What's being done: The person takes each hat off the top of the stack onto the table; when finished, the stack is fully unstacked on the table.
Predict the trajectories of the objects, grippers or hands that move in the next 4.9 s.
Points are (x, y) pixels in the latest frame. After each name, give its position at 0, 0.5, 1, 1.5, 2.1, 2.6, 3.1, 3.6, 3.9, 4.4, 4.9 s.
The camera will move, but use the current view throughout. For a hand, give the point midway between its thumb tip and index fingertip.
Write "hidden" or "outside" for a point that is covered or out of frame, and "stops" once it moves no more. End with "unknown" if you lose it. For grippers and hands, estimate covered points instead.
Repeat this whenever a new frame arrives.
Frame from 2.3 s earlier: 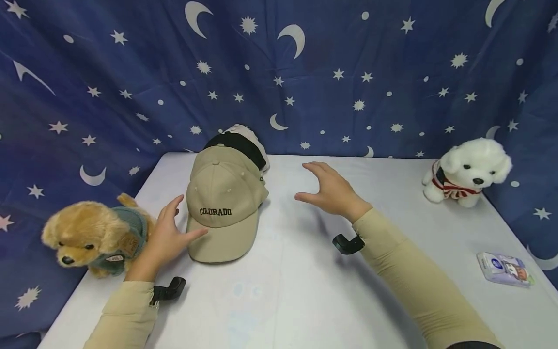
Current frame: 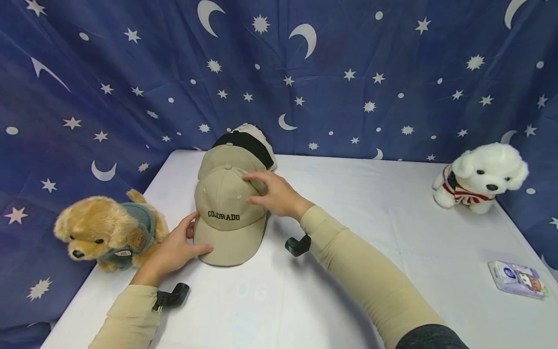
tan COLORADO cap: (230, 213) (235, 214) (249, 214) (264, 215) (293, 215) (317, 218) (347, 215) (371, 201) (379, 193) (387, 187) (390, 181)
left hand: (204, 228) (209, 228) (220, 225) (231, 224) (258, 222) (280, 223) (309, 220) (336, 208) (346, 202) (355, 198) (362, 193)
right hand: (244, 188) (248, 186) (265, 185) (282, 185) (319, 186) (347, 185) (376, 178) (395, 163) (402, 155) (406, 150) (411, 145)

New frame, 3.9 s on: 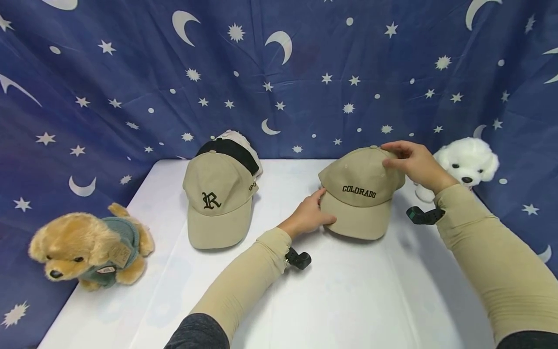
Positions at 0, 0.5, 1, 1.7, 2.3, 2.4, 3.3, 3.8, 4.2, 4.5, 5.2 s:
tan COLORADO cap: (360, 192) (368, 185) (371, 179) (379, 177) stops
left hand: (330, 202) (339, 198) (346, 192) (355, 191) (366, 190) (363, 189) (302, 177) (253, 184) (213, 188) (194, 195) (189, 205)
right hand: (380, 154) (385, 149) (389, 143) (395, 138) (394, 136) (393, 134) (366, 160) (334, 173) (298, 175) (275, 179) (245, 183)

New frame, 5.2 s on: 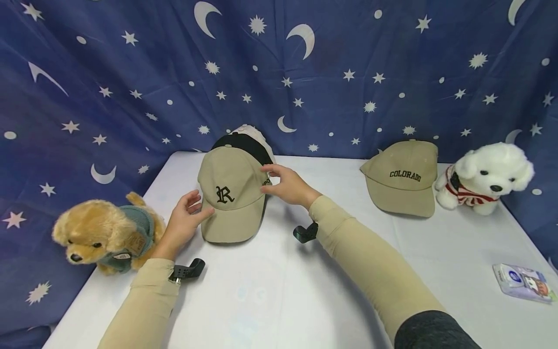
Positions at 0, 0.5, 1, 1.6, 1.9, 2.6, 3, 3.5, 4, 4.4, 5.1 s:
tan cap with gothic R: (232, 194) (231, 194) (230, 196) (231, 203) (230, 206) (246, 192) (271, 187) (298, 184) (317, 182) (323, 185) (332, 184)
left hand: (204, 199) (206, 202) (205, 202) (205, 203) (205, 205) (217, 193) (240, 193) (266, 189) (284, 195) (289, 200) (301, 203)
right hand: (259, 179) (254, 178) (252, 180) (250, 185) (248, 186) (266, 167) (291, 160) (322, 157) (340, 153) (345, 153) (353, 153)

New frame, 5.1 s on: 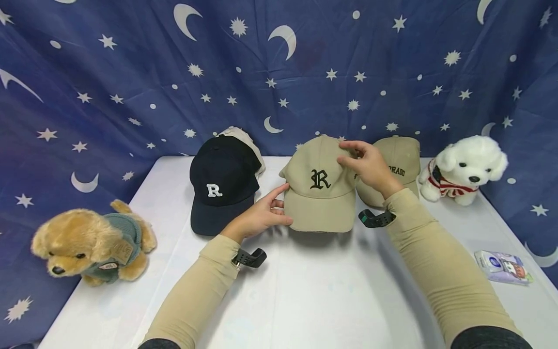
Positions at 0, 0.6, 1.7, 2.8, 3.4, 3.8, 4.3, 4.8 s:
tan cap with gothic R: (319, 182) (319, 175) (316, 168) (328, 167) (334, 166) stops
left hand: (289, 202) (294, 194) (298, 184) (311, 185) (319, 185) (314, 184) (297, 184) (265, 188)
right hand: (338, 151) (338, 151) (334, 146) (349, 139) (356, 146) (356, 150) (346, 158) (326, 164)

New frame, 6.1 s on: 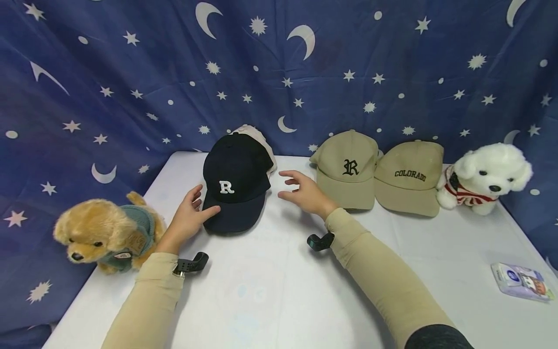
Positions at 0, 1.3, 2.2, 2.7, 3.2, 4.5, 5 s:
navy cap with white R: (235, 184) (234, 185) (233, 189) (234, 193) (235, 196) (245, 194) (256, 197)
right hand: (278, 183) (257, 176) (250, 169) (246, 174) (244, 178) (262, 169) (274, 170)

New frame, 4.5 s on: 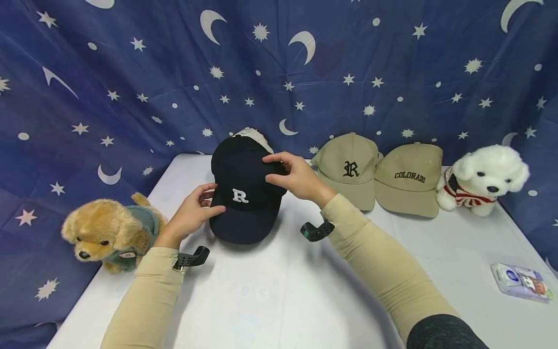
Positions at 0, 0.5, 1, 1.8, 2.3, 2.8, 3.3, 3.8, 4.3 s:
navy cap with white R: (247, 195) (258, 197) (271, 201) (299, 208) (320, 225) (330, 229) (350, 232) (375, 236) (393, 238)
left hand: (221, 196) (230, 200) (242, 205) (266, 211) (286, 219) (296, 224) (315, 230) (337, 235) (353, 236)
right hand: (264, 170) (276, 171) (289, 174) (323, 181) (344, 185) (351, 186) (368, 187) (392, 186) (413, 187)

